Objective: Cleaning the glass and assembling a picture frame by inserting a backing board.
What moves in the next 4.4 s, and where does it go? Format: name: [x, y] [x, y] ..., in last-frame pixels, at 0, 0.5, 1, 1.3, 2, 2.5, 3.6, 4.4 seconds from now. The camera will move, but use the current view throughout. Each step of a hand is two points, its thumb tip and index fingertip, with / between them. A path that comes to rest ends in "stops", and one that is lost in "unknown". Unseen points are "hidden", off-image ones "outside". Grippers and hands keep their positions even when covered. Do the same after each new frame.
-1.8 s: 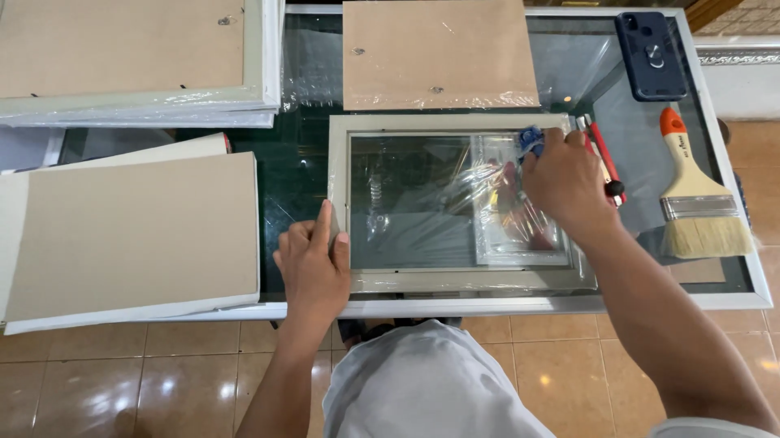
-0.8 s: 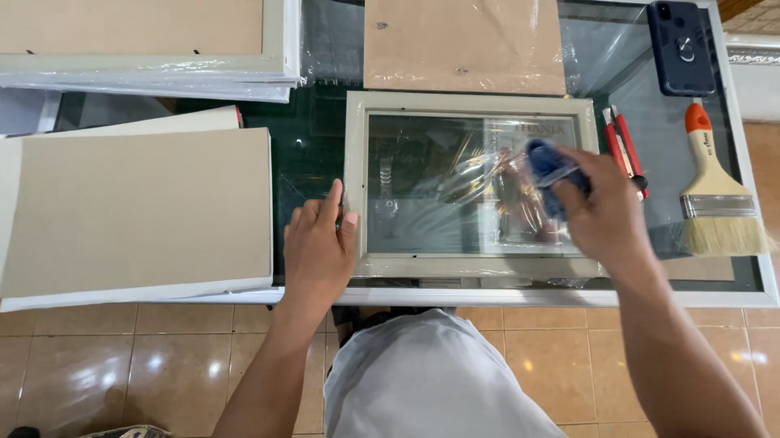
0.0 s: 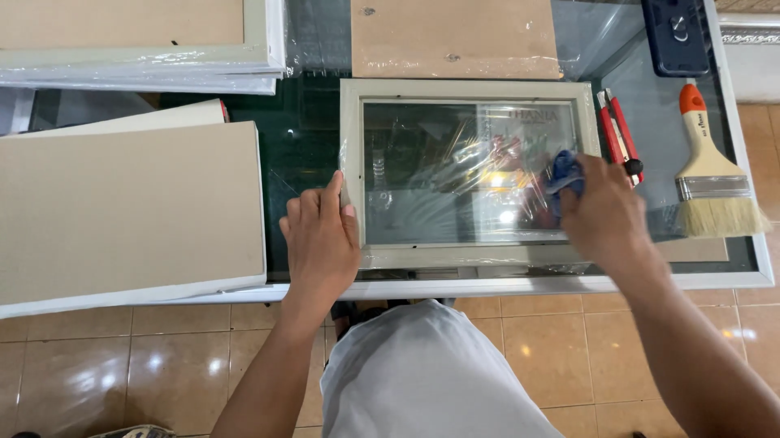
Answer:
blue denim cloth: [564, 178] [456, 166] [371, 134] [407, 181] [415, 210] [376, 114] [561, 128] [398, 234]
left hand: [345, 209]/[339, 177] [344, 210]/[339, 182] [358, 215]/[342, 183] [371, 199]/[376, 176] [416, 221]/[411, 218] [377, 132]/[355, 111] [545, 149]/[542, 130] [376, 234]/[395, 225]
right hand: [566, 198]/[579, 161] [462, 172]/[460, 137] [379, 155]/[370, 125] [421, 184]/[408, 138] [434, 199]/[422, 217] [575, 136]/[585, 120] [572, 145]/[566, 126] [574, 150]/[579, 134]

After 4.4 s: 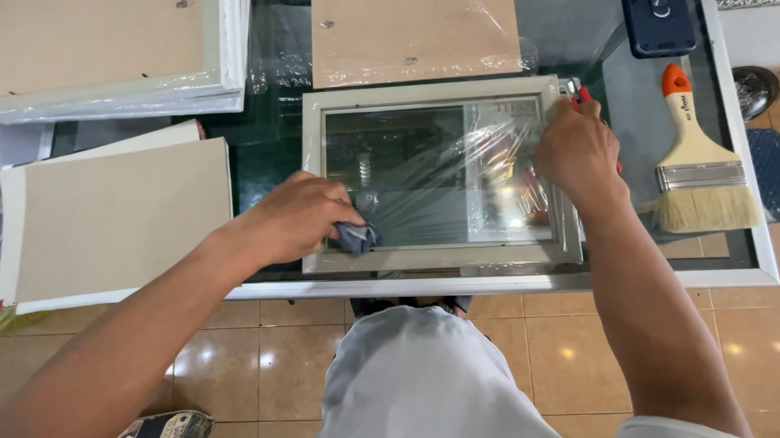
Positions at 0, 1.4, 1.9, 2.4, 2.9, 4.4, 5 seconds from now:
blue denim cloth: [356, 236] [334, 198] [373, 142] [487, 116] [342, 229] [503, 109] [379, 238]
left hand: [333, 237]/[353, 228] [365, 278]/[300, 192] [369, 282]/[306, 194] [367, 283]/[304, 195] [366, 280]/[301, 196] stops
right hand: [549, 142]/[558, 123] [325, 195]/[350, 210] [387, 177]/[396, 160] [474, 133]/[509, 118] [371, 235]/[345, 220] [522, 120]/[511, 100] [408, 213]/[371, 222]

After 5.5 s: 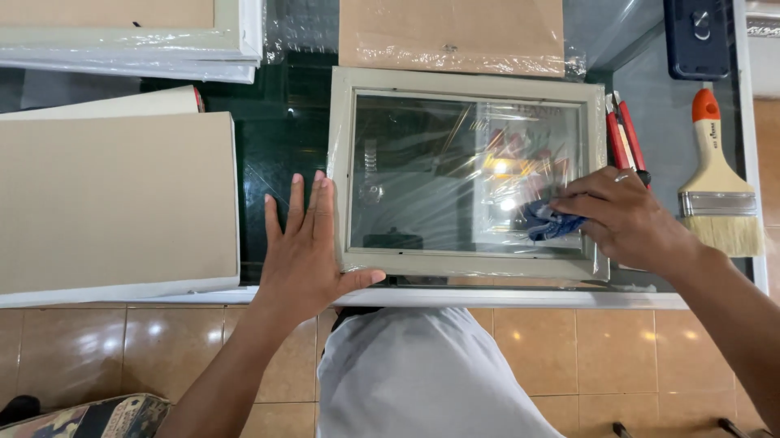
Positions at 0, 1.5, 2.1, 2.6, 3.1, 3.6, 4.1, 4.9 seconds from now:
blue denim cloth: [552, 221] [546, 120] [371, 215] [442, 115] [545, 120] [533, 111] [507, 193] [475, 207]
right hand: [582, 212]/[556, 206] [561, 139]/[561, 110] [395, 222]/[375, 200] [454, 126]/[452, 97] [558, 143]/[567, 130] [544, 125]/[545, 106] [508, 206]/[523, 195] [494, 222]/[490, 200]

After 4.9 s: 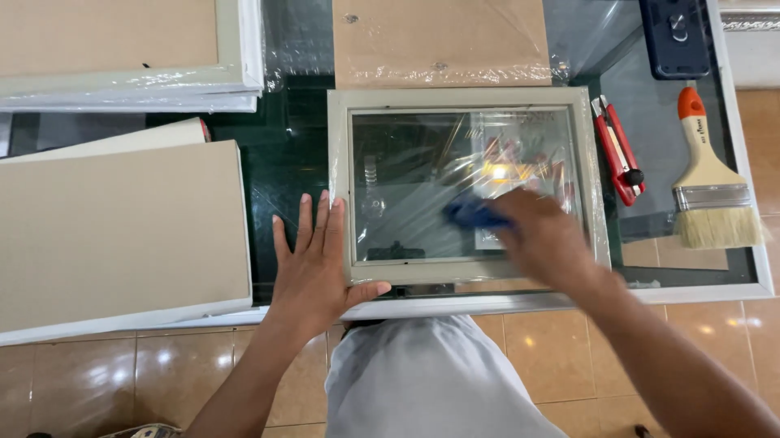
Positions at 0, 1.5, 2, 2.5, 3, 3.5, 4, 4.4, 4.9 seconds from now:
blue denim cloth: [475, 214] [393, 247] [389, 197] [368, 123] [468, 126] [451, 136] [431, 148] [406, 161] [469, 171]
left hand: [391, 288]/[337, 202] [390, 293]/[336, 202] [400, 205]/[373, 186] [367, 133]/[346, 121] [467, 138]/[444, 127] [567, 146]/[550, 126] [444, 135]/[426, 129] [407, 155]/[391, 153] [546, 167]/[532, 154]
right hand: [495, 227]/[490, 206] [409, 251]/[398, 237] [434, 222]/[449, 200] [575, 145]/[580, 136] [591, 151]/[579, 140] [602, 135]/[581, 143] [635, 158]/[648, 190] [612, 167]/[617, 207] [609, 166]/[591, 191]

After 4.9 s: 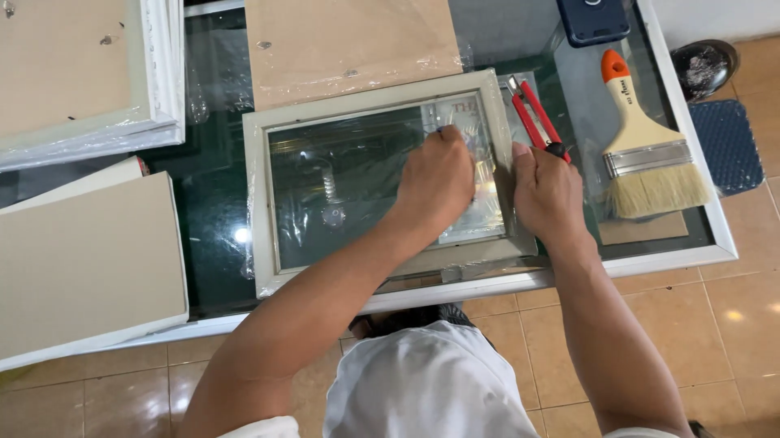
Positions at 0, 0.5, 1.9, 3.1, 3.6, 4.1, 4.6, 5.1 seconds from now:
blue denim cloth: [376, 174] [438, 175] [450, 110] [418, 102] [418, 145] [381, 191] [372, 150] [361, 240]
left hand: [462, 158]/[448, 148] [435, 162]/[430, 160] [441, 124]/[434, 113] [398, 110]/[409, 90] [383, 158]/[408, 140] [372, 201]/[385, 179] [355, 167]/[365, 146] [348, 248]/[344, 223]
right hand: [521, 147]/[519, 175] [518, 154]/[515, 162] [520, 161]/[511, 137] [445, 94]/[414, 81] [388, 102]/[397, 94] [393, 97]/[409, 62] [360, 112]/[374, 100] [362, 116]/[365, 89]

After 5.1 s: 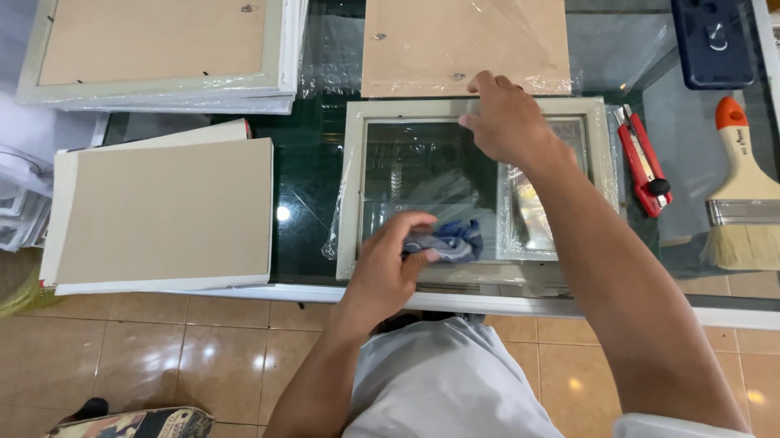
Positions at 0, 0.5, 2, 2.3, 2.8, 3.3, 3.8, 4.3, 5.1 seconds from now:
blue denim cloth: [448, 242] [420, 309] [352, 253] [525, 207] [440, 208] [575, 218] [354, 230] [727, 142] [674, 176]
left hand: [437, 248]/[432, 221] [430, 309]/[442, 279] [403, 289]/[336, 214] [402, 290]/[336, 213] [401, 290]/[338, 216] [396, 291]/[336, 212] [394, 295]/[331, 211] [391, 296]/[329, 210] [388, 302]/[327, 210]
right hand: [465, 118]/[472, 91] [431, 310]/[403, 297] [378, 271]/[365, 242] [550, 217]/[557, 198] [481, 233]/[481, 214] [615, 227]/[605, 204] [390, 223]/[377, 221] [723, 162]/[745, 143] unknown

